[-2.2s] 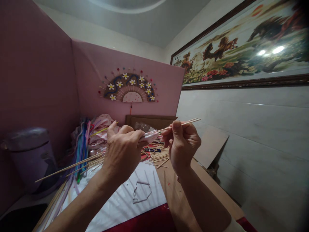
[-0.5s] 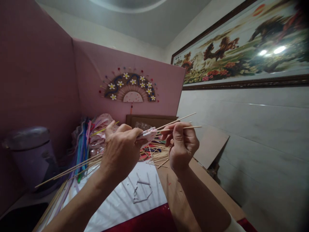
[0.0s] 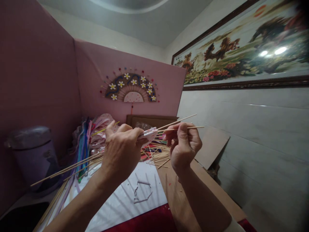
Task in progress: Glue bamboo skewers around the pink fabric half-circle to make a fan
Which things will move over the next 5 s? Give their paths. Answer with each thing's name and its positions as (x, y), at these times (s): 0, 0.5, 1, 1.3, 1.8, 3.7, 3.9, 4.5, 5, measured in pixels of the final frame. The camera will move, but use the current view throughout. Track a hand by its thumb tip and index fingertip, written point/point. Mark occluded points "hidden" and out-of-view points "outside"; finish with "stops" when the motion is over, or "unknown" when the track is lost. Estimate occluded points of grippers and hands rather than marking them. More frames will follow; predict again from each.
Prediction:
pink fabric half-circle fan with bamboo ribs: (146, 135) (147, 136) (146, 136) (146, 135) (142, 134) (142, 129) (144, 128) stops
single bamboo skewer: (182, 128) (183, 128) (182, 127) (184, 132) (179, 130) hidden (260, 163) (190, 143) (187, 142)
left hand: (147, 137)/(145, 136) (148, 138)/(145, 138) (148, 138)/(145, 139) (147, 137)/(145, 137) (145, 136)/(142, 136) (141, 132)/(144, 130) (140, 132)/(145, 129) stops
right hand: (183, 124)/(176, 129) (185, 123)/(178, 129) (179, 122)/(178, 133) (176, 124)/(177, 137) (175, 123)/(174, 135) unknown

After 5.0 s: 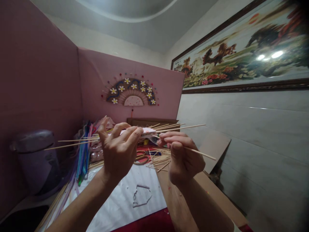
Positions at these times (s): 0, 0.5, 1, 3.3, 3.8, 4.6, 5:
pink fabric half-circle fan with bamboo ribs: (143, 131) (142, 131) (145, 136) (124, 136) (123, 145) (144, 153) (147, 155)
single bamboo skewer: (182, 146) (204, 152) (212, 169) hidden hidden hidden hidden
left hand: (139, 136)/(145, 132) (140, 134)/(143, 132) (142, 137)/(145, 134) (121, 135)/(119, 130) (120, 144)/(116, 137) (138, 154)/(137, 152) (138, 157)/(137, 149)
right hand: (177, 143)/(168, 142) (199, 147)/(186, 149) (209, 167)/(188, 164) (143, 174)/(142, 174) (157, 173)/(154, 174) (154, 157)/(153, 154) (158, 159)/(154, 153)

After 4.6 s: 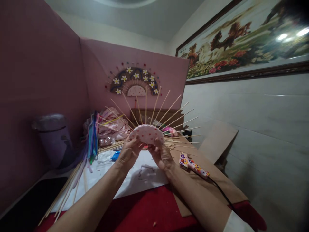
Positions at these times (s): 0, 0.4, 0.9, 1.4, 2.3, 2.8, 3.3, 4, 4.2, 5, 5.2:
pink fabric half-circle fan with bamboo ribs: (146, 135) (149, 135) (150, 141) (149, 142) (151, 143) (152, 143) (154, 142) (154, 142) (149, 143) (132, 130) (128, 128)
left hand: (140, 135)/(139, 134) (140, 136)/(139, 130) (143, 145)/(147, 133) (141, 150)/(145, 141) (144, 152)/(148, 140) (147, 151)/(151, 140) (150, 150)/(154, 138) (150, 147)/(154, 140) (146, 146)/(151, 137) (133, 135)/(130, 135) (129, 132)/(125, 132)
right hand: (155, 138)/(154, 136) (158, 139)/(156, 135) (156, 146)/(151, 140) (153, 150)/(153, 142) (151, 146)/(151, 140) (154, 148)/(155, 142) (155, 147)/(154, 138) (154, 145)/(154, 142) (153, 148)/(153, 141) (144, 160)/(144, 162) (187, 162)/(183, 157)

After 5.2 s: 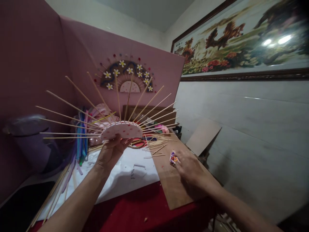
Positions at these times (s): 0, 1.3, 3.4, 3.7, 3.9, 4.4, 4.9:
pink fabric half-circle fan with bamboo ribs: (121, 131) (129, 147) hidden hidden hidden hidden (138, 149)
floral-patterned hot glue gun: (176, 160) (174, 173) (156, 187) (156, 187) (156, 187) (154, 185) (156, 183)
left hand: (122, 136)/(118, 135) (135, 150)/(135, 142) unknown
right hand: (177, 161)/(173, 156) (169, 184)/(160, 177) (159, 191)/(153, 180) (159, 192)/(152, 180) (159, 190)/(151, 177) (162, 191)/(154, 169) (159, 186)/(156, 169)

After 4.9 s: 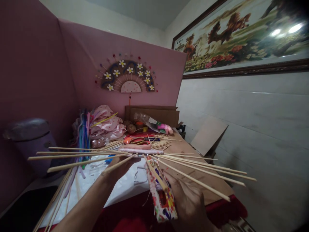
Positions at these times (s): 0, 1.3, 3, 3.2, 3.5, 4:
pink fabric half-circle fan with bamboo ribs: (141, 151) (140, 150) hidden (136, 151) (133, 147) (131, 145)
floral-patterned hot glue gun: (161, 189) (163, 195) (163, 196) (159, 196) (159, 194) (164, 187)
right hand: (165, 193)/(160, 174) (168, 199)/(161, 174) (160, 204)/(157, 179) (160, 205)/(153, 181) (157, 204)/(155, 180) (151, 199)/(152, 187)

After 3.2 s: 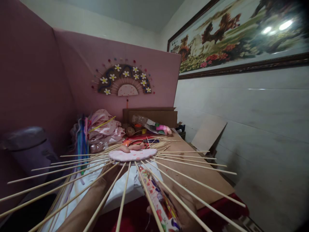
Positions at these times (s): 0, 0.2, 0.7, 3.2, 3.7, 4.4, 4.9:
pink fabric half-circle fan with bamboo ribs: (133, 155) (131, 151) (129, 149) hidden (131, 158) stops
floral-patterned hot glue gun: (157, 199) (156, 198) (161, 190) hidden (147, 203) (148, 201) (149, 200)
left hand: (118, 162)/(124, 150) (125, 157)/(124, 148) (126, 155)/(119, 149) unknown
right hand: (158, 208)/(151, 184) (155, 207)/(153, 183) (148, 202)/(149, 191) unknown

